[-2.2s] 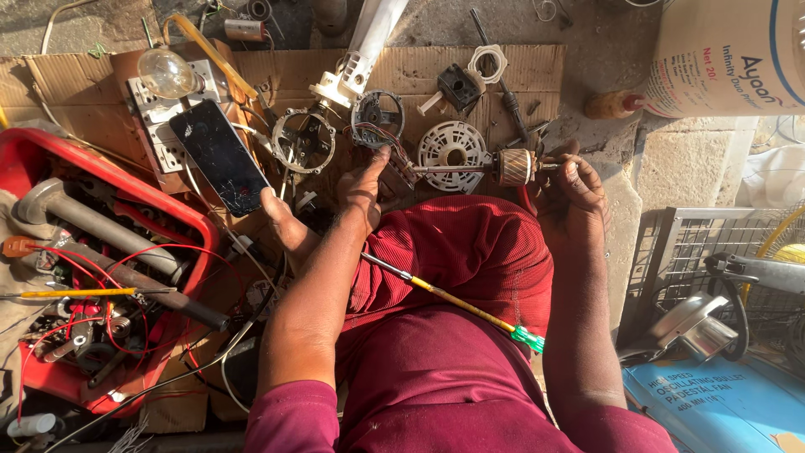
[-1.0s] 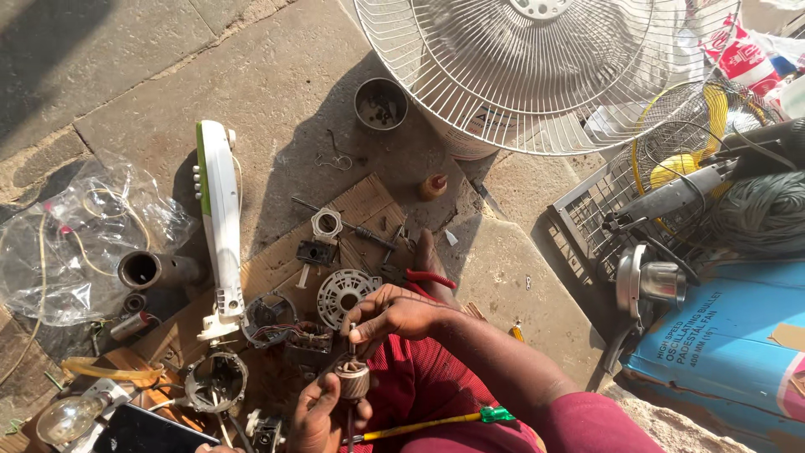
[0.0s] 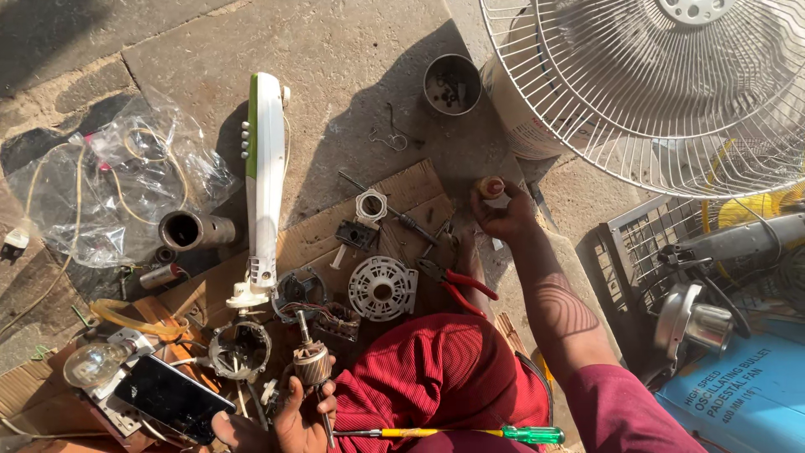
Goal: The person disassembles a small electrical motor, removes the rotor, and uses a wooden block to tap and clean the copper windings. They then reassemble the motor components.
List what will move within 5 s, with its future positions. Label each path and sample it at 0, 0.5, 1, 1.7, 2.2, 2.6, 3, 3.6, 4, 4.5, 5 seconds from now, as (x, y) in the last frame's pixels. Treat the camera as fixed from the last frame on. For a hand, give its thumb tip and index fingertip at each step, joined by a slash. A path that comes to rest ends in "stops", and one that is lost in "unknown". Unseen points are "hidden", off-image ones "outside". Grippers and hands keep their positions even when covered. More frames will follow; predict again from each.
metal motor rotor with shaft: (312, 364) (319, 334) (319, 339) (317, 342) (318, 344) (318, 344) (323, 339) stops
oil bottle with red cap: (492, 191) (404, 231) (316, 302) (300, 319) (302, 315) (312, 305) (326, 292) (340, 279) (349, 272) (357, 261) (353, 271)
left hand: (292, 378)/(318, 353) (304, 354)/(308, 331) (298, 354)/(312, 331) (297, 356)/(311, 335) (296, 360)/(310, 334) (298, 360)/(309, 336) (309, 358)/(310, 333) (312, 357)/(313, 336) (313, 358)/(316, 338) (313, 361)/(310, 343) (307, 359)/(309, 337)
right hand: (501, 179)/(477, 191) (460, 191)/(438, 190) (378, 261)/(377, 238) (355, 278)/(364, 245) (354, 282)/(361, 245) (355, 278)/(364, 241) (363, 270)/(372, 237) (369, 265)/(379, 235) (374, 259)/(385, 228) (377, 254)/(385, 227) (369, 269)/(376, 238)

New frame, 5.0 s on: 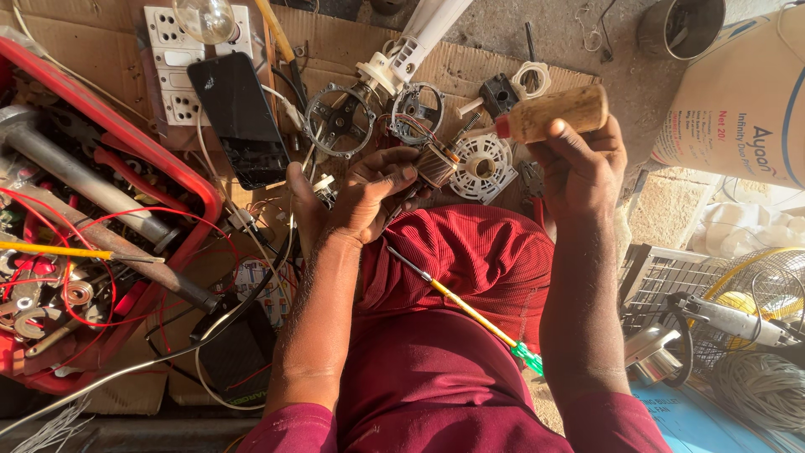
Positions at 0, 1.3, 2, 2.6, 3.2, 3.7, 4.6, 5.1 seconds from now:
metal motor rotor with shaft: (436, 165) (416, 154) (474, 162) (531, 143) (525, 165) (491, 161) (437, 128) (434, 130)
oil bottle with red cap: (555, 115) (536, 110) (619, 126) (616, 119) stops
left hand: (408, 173)/(415, 154) (389, 155)/(396, 150) (457, 156)/(473, 147) (522, 132)/(533, 135) (420, 135)/(364, 144) (412, 144)/(375, 146) (421, 142)/(412, 141) (418, 147)/(410, 146)
right hand: (556, 126)/(575, 102) (559, 107)/(537, 99) (645, 119)/(611, 116) (583, 182)/(580, 149) (529, 185)/(528, 162) (492, 181)/(505, 149) (432, 150)/(449, 130) (444, 146)/(455, 129)

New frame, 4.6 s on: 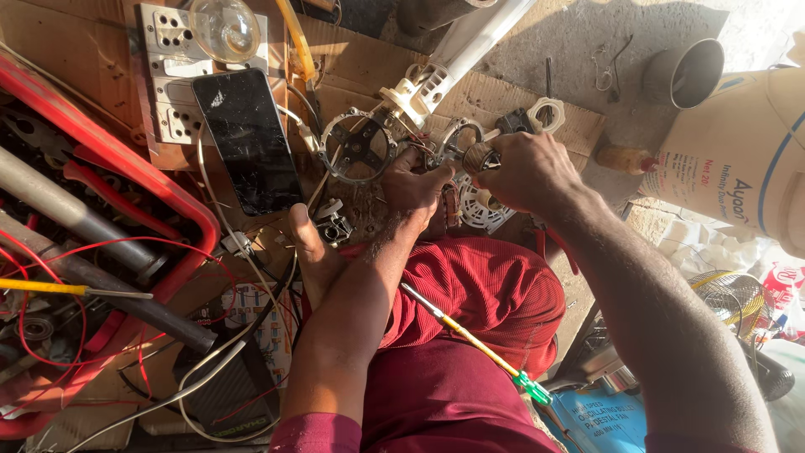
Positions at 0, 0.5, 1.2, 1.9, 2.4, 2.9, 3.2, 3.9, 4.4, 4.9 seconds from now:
metal motor rotor with shaft: (479, 159) (477, 161) (477, 159) (470, 158) (469, 157) (471, 155) (471, 150) (471, 156) (459, 120) (477, 134)
grey round motor end housing: (460, 142) (459, 143) (461, 149) (463, 146) (464, 143) (465, 142) (463, 138) (462, 143) (449, 108) (455, 113)
left hand: (450, 165)/(440, 163) (446, 170)/(437, 167) (450, 177)/(441, 170) (456, 179)/(445, 168) (455, 176)/(441, 164) (455, 176)/(443, 166) (454, 172)/(440, 163) (453, 172)/(441, 163) (443, 137)/(433, 126) (447, 136)/(437, 132)
right hand: (475, 183)/(489, 161) (489, 181)/(497, 162) (491, 181)/(471, 150) (535, 172)/(535, 182) (545, 160)/(548, 178) (545, 157)/(540, 183) (536, 166)/(534, 157) (540, 171)/(545, 162) (530, 123)/(533, 128) (522, 134)/(518, 124)

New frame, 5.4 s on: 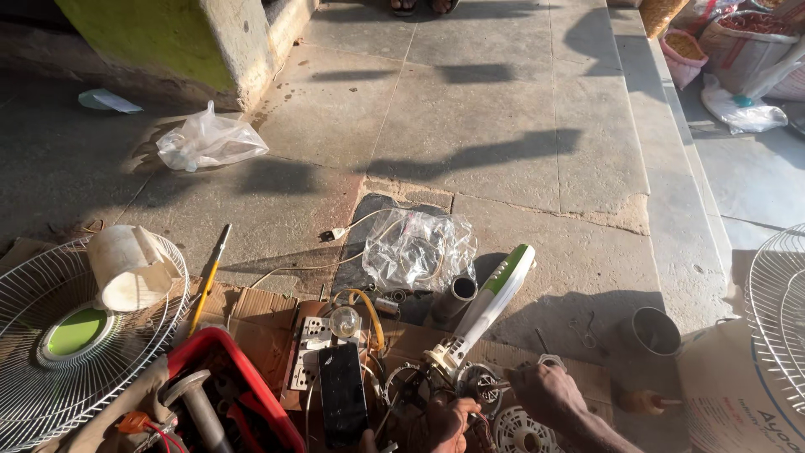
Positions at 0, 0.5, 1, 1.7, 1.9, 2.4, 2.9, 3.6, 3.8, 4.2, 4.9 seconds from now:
metal motor rotor with shaft: (484, 389) (484, 387) (487, 391) (486, 381) (489, 387) (483, 384) (481, 383) (478, 395) (482, 403) (474, 400) (478, 410)
grey round motor end housing: (474, 383) (474, 380) (478, 384) (476, 374) (479, 381) (471, 378) (471, 376) (475, 398) (477, 404) (476, 407) (478, 417)
left hand: (473, 402)/(465, 401) (468, 391)/(461, 390) (462, 392)/(455, 391) (455, 393)/(449, 391) (456, 394)/(450, 393) (469, 401)/(465, 400) (474, 419)/(470, 416) (479, 425)/(468, 426) (482, 434)/(474, 431) (485, 436)/(473, 435) (486, 449)/(477, 445)
right hand: (514, 381)/(515, 382) (509, 378)/(514, 363) (517, 383)/(515, 374) (518, 374)/(511, 361) (515, 379)/(513, 354) (509, 366)/(513, 369) (510, 373)/(512, 375) (510, 403)/(508, 386) (513, 394)/(532, 411) (508, 402)/(506, 392) (522, 420)/(509, 394)

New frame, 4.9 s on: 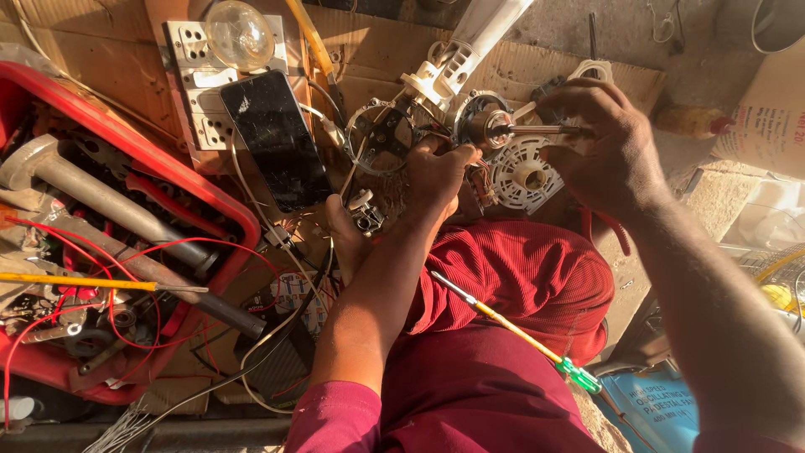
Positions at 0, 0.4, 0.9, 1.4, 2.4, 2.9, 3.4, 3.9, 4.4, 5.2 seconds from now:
metal motor rotor with shaft: (489, 127) (492, 134) (511, 136) (591, 124) (566, 183) (515, 232) (443, 246) (463, 296) (442, 324) (405, 308)
left hand: (476, 148)/(464, 139) (479, 149)/(468, 139) (475, 149)/(465, 139) (472, 146)/(461, 138) (482, 156)/(454, 138) (519, 219)/(504, 224) (425, 250)/(434, 225) (434, 320)/(455, 266) (407, 345)/(435, 292) (378, 338)/(398, 278)
right hand: (555, 146)/(550, 110) (491, 145)/(490, 108) (501, 147)/(513, 112) (600, 126)/(596, 134) (580, 176)/(551, 176) (522, 250)/(516, 236) (677, 167)/(681, 158) (615, 162)/(619, 161) (578, 177)/(582, 175) (400, 211)/(407, 214)

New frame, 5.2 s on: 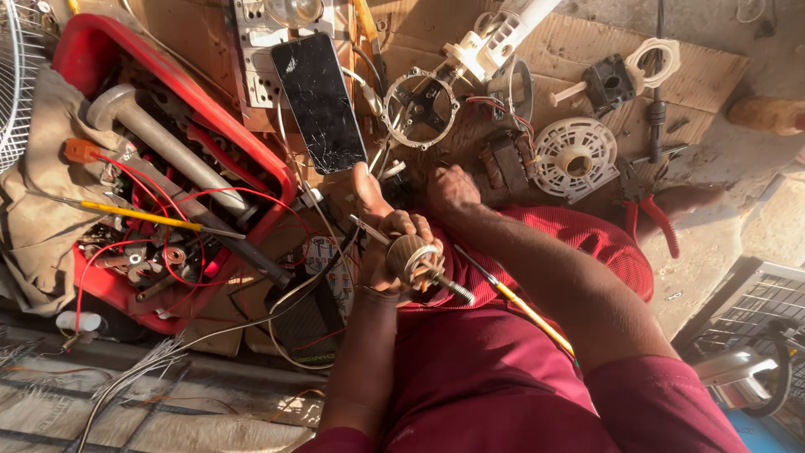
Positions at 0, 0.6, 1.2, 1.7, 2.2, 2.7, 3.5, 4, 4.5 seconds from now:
metal motor rotor with shaft: (414, 259) (447, 199) (460, 201) (466, 213) (451, 194) (387, 193) (425, 130) (499, 145) (520, 165)
oil bottle with red cap: (767, 115) (767, 115) (767, 115) (767, 115) (767, 115) (710, 129) (717, 154) (691, 173) (686, 176)
left hand: (383, 283)/(411, 230) (426, 232)/(356, 143) (442, 232)/(353, 152) (451, 243)/(460, 200) (431, 218)/(394, 146) (387, 182)/(354, 126) (407, 149)/(412, 110) (488, 168)/(486, 134) (504, 181)/(511, 152)
right hand: (432, 176)/(438, 182) (549, 189)/(555, 180) (529, 205)/(529, 185) (503, 225)/(500, 203) (746, 156)/(723, 146) (738, 126)/(699, 112) (743, 160)/(703, 128) (700, 190)/(688, 163) (685, 188)/(711, 165)

